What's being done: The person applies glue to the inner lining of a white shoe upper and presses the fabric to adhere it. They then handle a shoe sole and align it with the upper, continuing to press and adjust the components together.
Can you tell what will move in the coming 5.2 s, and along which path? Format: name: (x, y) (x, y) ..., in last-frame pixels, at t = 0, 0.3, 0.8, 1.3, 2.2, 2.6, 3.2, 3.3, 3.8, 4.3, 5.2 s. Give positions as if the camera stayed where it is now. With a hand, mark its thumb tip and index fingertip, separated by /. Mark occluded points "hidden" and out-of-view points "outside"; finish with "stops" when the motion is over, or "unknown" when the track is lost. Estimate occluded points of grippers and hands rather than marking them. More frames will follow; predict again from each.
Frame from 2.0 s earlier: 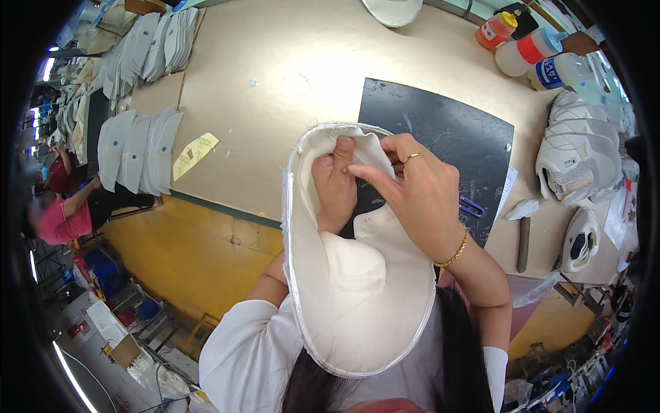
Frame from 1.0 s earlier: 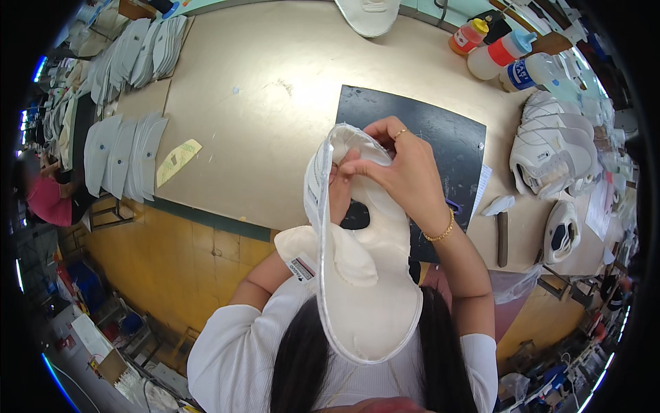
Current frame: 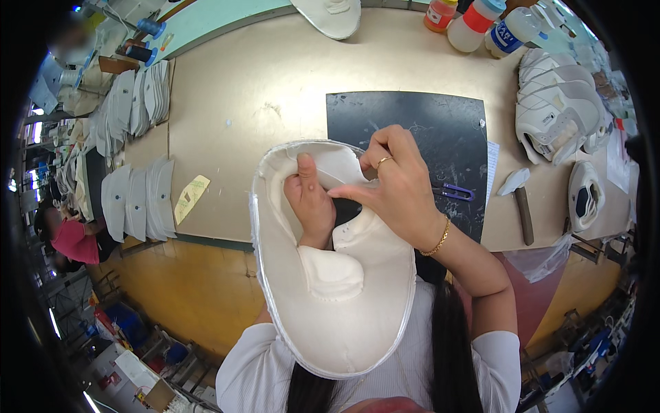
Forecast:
white shoe upper with navy heel tab: (335, 263) (334, 259) (343, 265) (336, 272) (352, 270) (351, 276) (327, 272) (334, 273) (347, 261) (347, 250) (317, 254)
left hand: (296, 159)/(325, 159) (299, 152)/(325, 151) (311, 157)/(327, 155) (327, 172)/(334, 162) (340, 169)/(338, 161) (340, 174)/(341, 166) (357, 182)/(360, 174) (359, 185)/(362, 176) (364, 189)/(357, 176) (322, 153)/(327, 161) (275, 186)/(265, 172)
right hand: (346, 189)/(373, 171) (348, 177)/(366, 179) (350, 177)/(366, 186) (353, 179)/(370, 190) (381, 171)/(400, 162) (357, 170)/(367, 159) (353, 172)/(355, 159) (357, 176)/(356, 159) (355, 164)/(358, 153) (363, 185)/(378, 165) (355, 188)/(340, 176)

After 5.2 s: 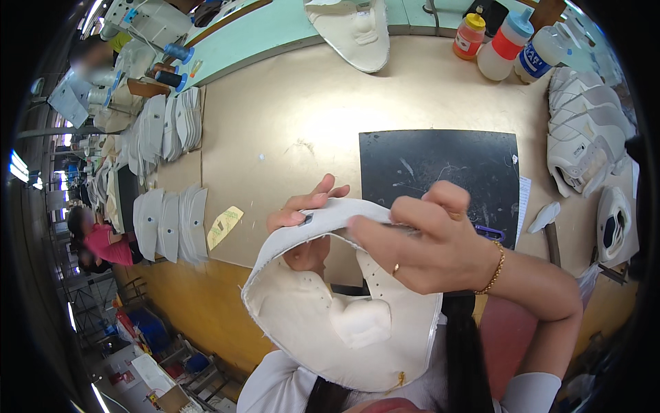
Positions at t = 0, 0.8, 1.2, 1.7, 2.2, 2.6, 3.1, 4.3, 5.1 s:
white shoe upper with navy heel tab: (345, 305) (352, 310) (386, 303) (391, 303) (396, 302) (413, 295) (418, 294) (409, 293) (407, 297)
left hand: (308, 235)/(298, 222) (341, 230)/(329, 196) (388, 218)/(384, 192) (391, 222)/(391, 199) (396, 221)/(394, 202) (398, 215)/(395, 202) (401, 219)/(398, 204) (386, 212)/(383, 200) (389, 214)/(388, 205)
right hand: (385, 241)/(371, 233) (399, 246)/(384, 244) (419, 224)/(399, 217) (410, 235)/(406, 206) (413, 227)/(411, 218) (421, 228)/(433, 217) (431, 216)/(438, 214) (413, 226)/(426, 210) (407, 222)/(420, 209)

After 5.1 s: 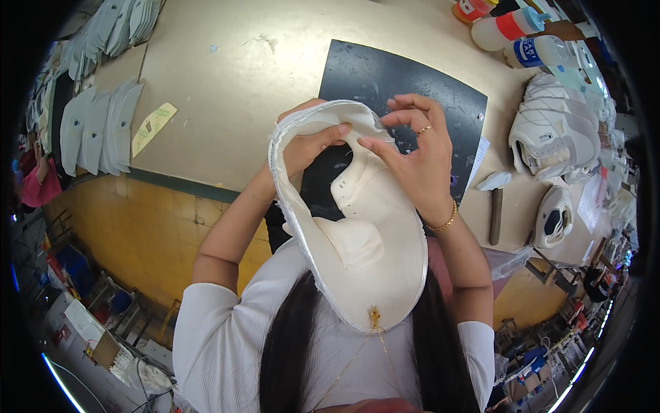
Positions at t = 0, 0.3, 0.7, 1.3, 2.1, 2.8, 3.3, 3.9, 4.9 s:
white shoe upper with navy heel tab: (354, 219) (353, 222) (358, 223) (358, 229) (358, 226) (359, 223) (359, 216) (361, 224) (343, 121)
left hand: (348, 124)/(346, 116) (350, 127)/(347, 116) (356, 133)/(353, 122) (343, 123)/(350, 126) (330, 122)/(340, 123) (324, 119)/(335, 121) (328, 118)/(338, 120) (335, 118)/(341, 121) (345, 61)/(334, 51)
right hand: (368, 134)/(385, 124) (364, 126)/(378, 121) (373, 126)/(382, 120) (360, 132)/(364, 120) (354, 144)/(367, 119) (355, 136)/(366, 126) (364, 135)/(371, 129) (362, 120)/(365, 115) (390, 90)/(391, 91)

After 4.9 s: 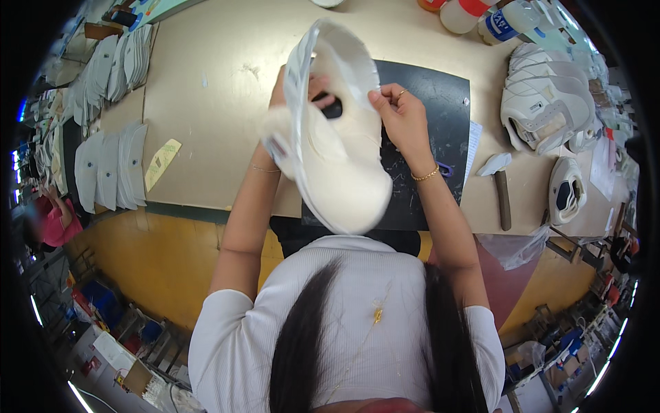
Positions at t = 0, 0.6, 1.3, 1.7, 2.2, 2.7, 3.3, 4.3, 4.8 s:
white shoe upper with navy heel tab: (332, 132) (341, 74) (354, 70) (373, 50) (350, 74) (334, 81) (332, 91) (349, 82) (374, 49)
hammer with white-wrapped head: (501, 186) (501, 186) (500, 183) (472, 131) (383, 100) (390, 94) (366, 108) (379, 108) (372, 96)
left hand: (320, 76)/(312, 68) (383, 136)/(265, 75) (337, 132)/(332, 58) (350, 111)/(339, 37) (343, 144)/(325, 64) (338, 153)/(316, 69) (341, 171)/(301, 83) (340, 150)/(319, 73) (351, 97)/(343, 33)
right hand: (370, 94)/(373, 95) (348, 109)/(357, 114) (496, 191)/(506, 177) (467, 150)/(472, 127) (392, 115)/(394, 88) (383, 118)/(386, 91) (370, 127)/(371, 99) (384, 131)/(383, 104) (381, 112)/(380, 85)

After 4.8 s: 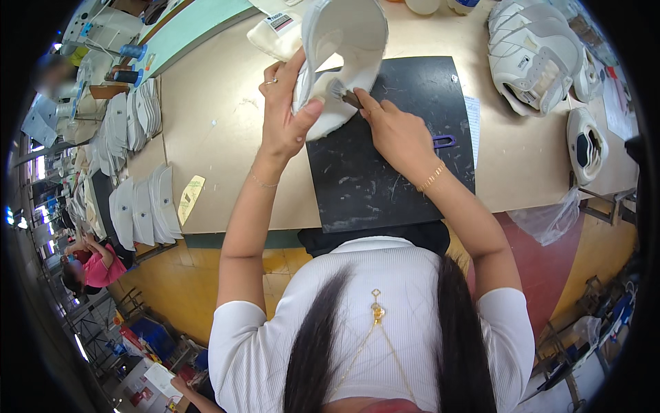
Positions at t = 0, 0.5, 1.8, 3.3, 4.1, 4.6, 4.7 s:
white shoe upper with navy heel tab: (335, 57) (340, 48) (372, 45) (337, 102) (347, 82) (320, 93) (314, 91)
hammer with white-wrapped head: (353, 99) (361, 72) (379, 77) (364, 118) (380, 102) (361, 102) (352, 101)
left hand: (323, 106)/(308, 51) (332, 81)/(321, 35) (383, 68)/(360, 24) (336, 160)/(313, 89) (343, 145)/(324, 70) (332, 158)/(289, 88) (329, 153)/(289, 85)
right hand: (369, 112)/(362, 87) (372, 95)/(366, 71) (386, 94)/(377, 68) (375, 130)/(365, 105) (398, 128)/(386, 96) (377, 125)/(365, 92) (370, 122)/(357, 90)

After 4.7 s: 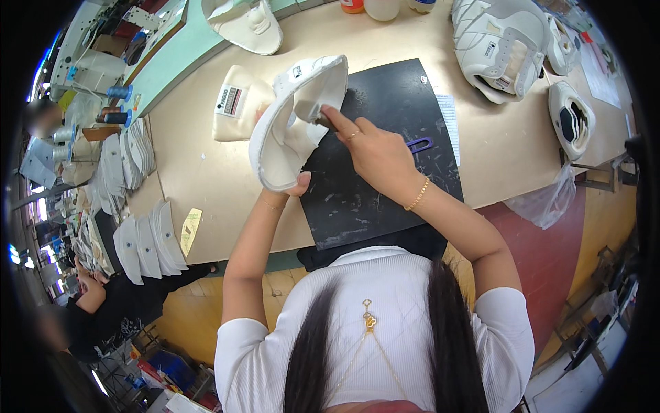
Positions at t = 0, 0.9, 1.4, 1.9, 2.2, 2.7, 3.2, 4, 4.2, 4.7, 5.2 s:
white shoe upper with navy heel tab: (289, 116) (308, 66) (309, 61) (264, 106) (280, 111) (260, 137) (252, 138) (285, 147) (283, 148) (274, 121) (249, 115)
hammer with white-wrapped head: (325, 121) (335, 93) (353, 90) (395, 103) (385, 105) (385, 105) hidden hidden hidden hidden hidden
left hand: (310, 174)/(265, 113) (309, 108)/(290, 56) (295, 92)/(281, 51) (202, 139)/(230, 94) (237, 131)/(241, 128) (254, 147)/(261, 122) (235, 154)/(243, 117) (321, 166)/(309, 127) (313, 169)/(304, 130) (328, 164)/(312, 118) (230, 149)/(241, 103)
right hand: (345, 138)/(328, 109) (354, 105)/(340, 80) (369, 102)/(361, 79) (371, 112)/(369, 92) (320, 106)/(298, 97) (261, 77)/(261, 101) (293, 114)/(311, 130) (297, 49)/(301, 99) (286, 58)/(294, 106) (295, 37)/(301, 82) (305, 116)/(309, 103)

